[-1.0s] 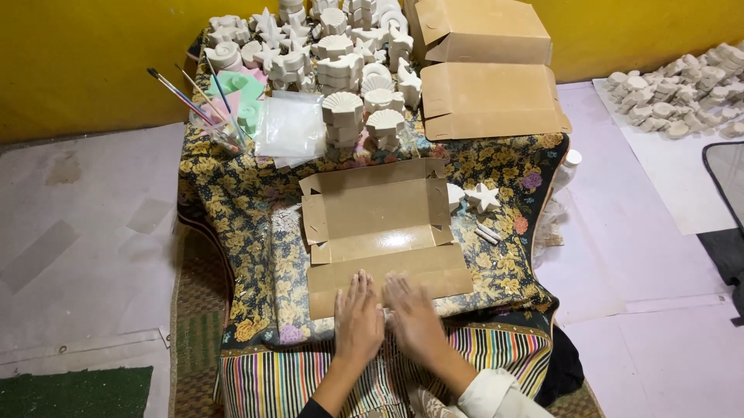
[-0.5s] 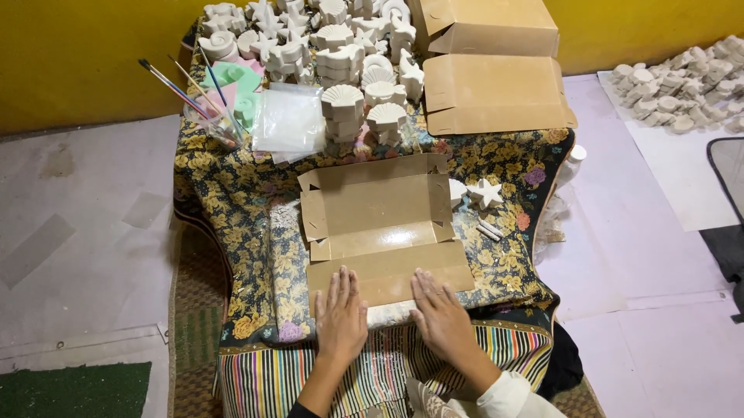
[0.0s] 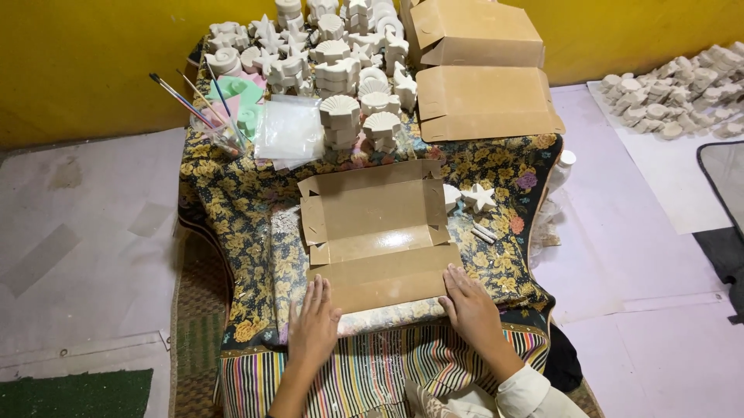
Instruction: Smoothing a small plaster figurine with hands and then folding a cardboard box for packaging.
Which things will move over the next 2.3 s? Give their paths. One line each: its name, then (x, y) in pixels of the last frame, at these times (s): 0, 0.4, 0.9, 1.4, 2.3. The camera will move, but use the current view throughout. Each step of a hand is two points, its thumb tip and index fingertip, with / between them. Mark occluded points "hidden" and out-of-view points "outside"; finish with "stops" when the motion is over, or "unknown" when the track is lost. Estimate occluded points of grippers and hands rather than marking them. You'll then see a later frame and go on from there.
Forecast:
flat brown cardboard box blank: (381, 237) (385, 248) (396, 295) (391, 277) (391, 272)
left hand: (338, 307)/(325, 280) (328, 330)/(328, 324) (325, 367)/(322, 362) (329, 268)/(310, 263) (378, 296)/(366, 266)
right hand: (441, 299)/(447, 270) (459, 311)/(461, 309) (484, 373)/(473, 347) (462, 289)/(462, 276) (386, 302)/(386, 272)

